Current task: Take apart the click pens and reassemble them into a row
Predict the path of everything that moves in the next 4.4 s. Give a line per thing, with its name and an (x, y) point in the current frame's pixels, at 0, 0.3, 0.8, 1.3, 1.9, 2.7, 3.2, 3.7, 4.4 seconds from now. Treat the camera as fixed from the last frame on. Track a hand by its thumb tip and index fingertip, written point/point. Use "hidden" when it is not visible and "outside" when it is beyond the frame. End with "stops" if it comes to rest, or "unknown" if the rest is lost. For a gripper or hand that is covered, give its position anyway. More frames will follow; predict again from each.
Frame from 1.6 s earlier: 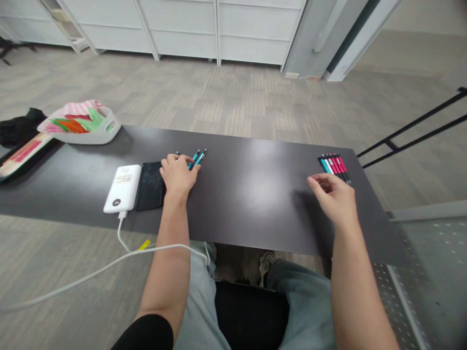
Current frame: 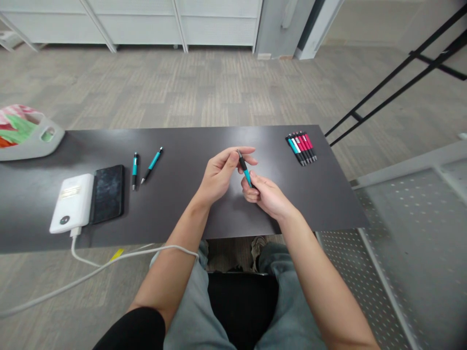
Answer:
teal click pen (barrel): (247, 175) (247, 170) (236, 166) (227, 167) (220, 161) (222, 168) (237, 166) (235, 168) (231, 168)
small metal pen tip cone: (239, 154) hidden hidden hidden hidden (184, 169) stops
black pen grip section: (243, 163) (241, 160) (231, 158) (223, 157) (222, 151) (225, 155) (231, 152) (232, 153) (228, 155)
left hand: (240, 151)/(251, 153) (237, 147)/(244, 156) (227, 143)/(230, 148) (206, 141)/(213, 144) (188, 170)/(189, 169) (225, 151)/(234, 157) (236, 150)/(239, 154) (237, 151)/(237, 155) (235, 149)/(233, 155)
right hand: (246, 168)/(247, 189) (245, 165)/(247, 185) (236, 161)/(234, 177) (221, 167)/(230, 164) (218, 162)/(230, 159) (226, 161)/(228, 175) (236, 165)/(234, 169) (236, 163)/(235, 173) (226, 169)/(234, 170)

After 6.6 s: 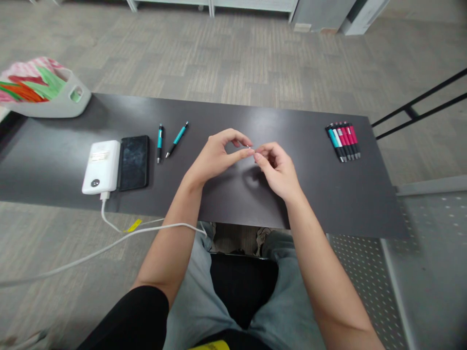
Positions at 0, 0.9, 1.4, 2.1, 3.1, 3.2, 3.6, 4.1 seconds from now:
teal click pen (barrel): hidden (277, 156) hidden hidden (264, 159) (266, 158) (268, 160) (263, 158)
small pen spring: (250, 148) (234, 141) hidden hidden hidden hidden hidden (229, 151)
thin white ink refill: (253, 151) (273, 152) (271, 154) (263, 152) (239, 153) (240, 154) (237, 151) (237, 151)
left hand: (258, 153)/(249, 148) (231, 147)/(233, 139) (229, 156)/(230, 145) (272, 152)/(252, 151) (238, 150)/(239, 141) (243, 157)/(244, 145) (241, 159)/(241, 151) (220, 138)/(221, 133)
right hand: (248, 155)/(256, 156) (270, 157)/(278, 159) (268, 159)/(276, 161) (255, 159)/(260, 159) (258, 160)/(264, 160) (259, 160)/(265, 159) (257, 162)/(261, 157) (253, 161)/(262, 152)

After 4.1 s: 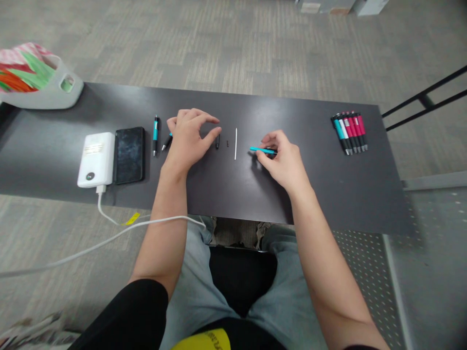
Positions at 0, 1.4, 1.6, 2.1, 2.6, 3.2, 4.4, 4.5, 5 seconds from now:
teal click pen (barrel): (263, 151) (256, 141) (257, 140) (255, 130) (253, 133) (291, 123) (443, 132) (460, 133) (272, 125)
left hand: (218, 130)/(220, 125) (209, 131)/(211, 126) (209, 131)/(211, 127) (209, 131)/(211, 128) (209, 131)/(212, 128) (211, 141)/(212, 142) stops
right hand: (252, 154)/(262, 145) (248, 145)/(251, 136) (250, 144)/(249, 142) (244, 137)/(248, 121) (245, 139)/(256, 111) (287, 115)/(276, 105) (448, 62)/(375, 79) unknown

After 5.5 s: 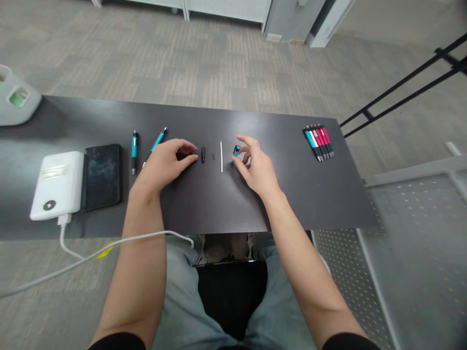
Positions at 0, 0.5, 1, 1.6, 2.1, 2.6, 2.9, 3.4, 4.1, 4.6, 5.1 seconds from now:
teal click pen (barrel): (237, 151) (257, 143) (250, 150) (260, 148) (244, 150) (248, 151) (246, 153) (246, 157) (345, 193) (351, 182) (342, 182)
left hand: (196, 157)/(196, 154) (196, 151)/(196, 151) (193, 147)/(194, 147) (192, 142)/(194, 142) (195, 144)/(196, 144) (196, 145)/(197, 146) (195, 146)/(196, 145) (249, 167)/(242, 152) (330, 179)/(288, 164) (328, 160)/(308, 164) (321, 166)/(291, 162)
right hand: (231, 159)/(233, 139) (259, 141)/(279, 115) (249, 152)/(265, 129) (242, 154)/(253, 133) (240, 161)/(250, 143) (240, 156)/(247, 142) (232, 158)/(241, 145) (245, 146)/(246, 147) (339, 155)/(285, 149) (315, 142)/(283, 158) (310, 144)/(285, 153)

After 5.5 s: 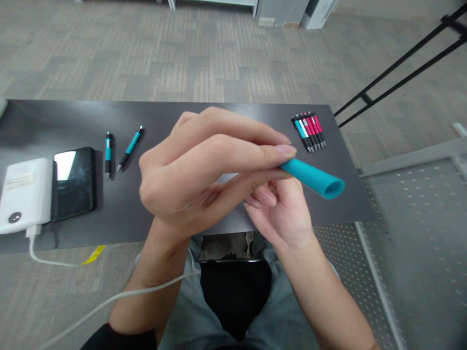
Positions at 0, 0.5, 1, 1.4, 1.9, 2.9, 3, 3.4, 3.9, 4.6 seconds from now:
teal click pen (barrel): (309, 176) (272, 149) (174, 137) (193, 166) (208, 159) (236, 158) (236, 157) (235, 154) (204, 142) (170, 151)
thin white ink refill: (200, 156) (200, 156) (202, 149) (228, 156) (248, 138) (249, 146) (249, 147) (247, 146) (211, 125) (178, 140)
left hand: (277, 155)/(264, 158) (264, 153)/(249, 136) (175, 145)/(173, 141) (194, 172)/(192, 172) (208, 167)/(208, 165) (244, 166)/(233, 163) (242, 165)/(231, 162) (239, 161)/(232, 161) (214, 149)/(203, 146) (172, 159)/(171, 157)
right hand: (263, 139)/(251, 152) (249, 146)/(243, 152) (204, 160)/(206, 163) (236, 165)/(239, 168) (236, 155)/(245, 149) (244, 145)/(252, 145) (241, 151)/(253, 147) (239, 150)/(245, 149) (225, 153)/(224, 140) (200, 158)/(199, 156)

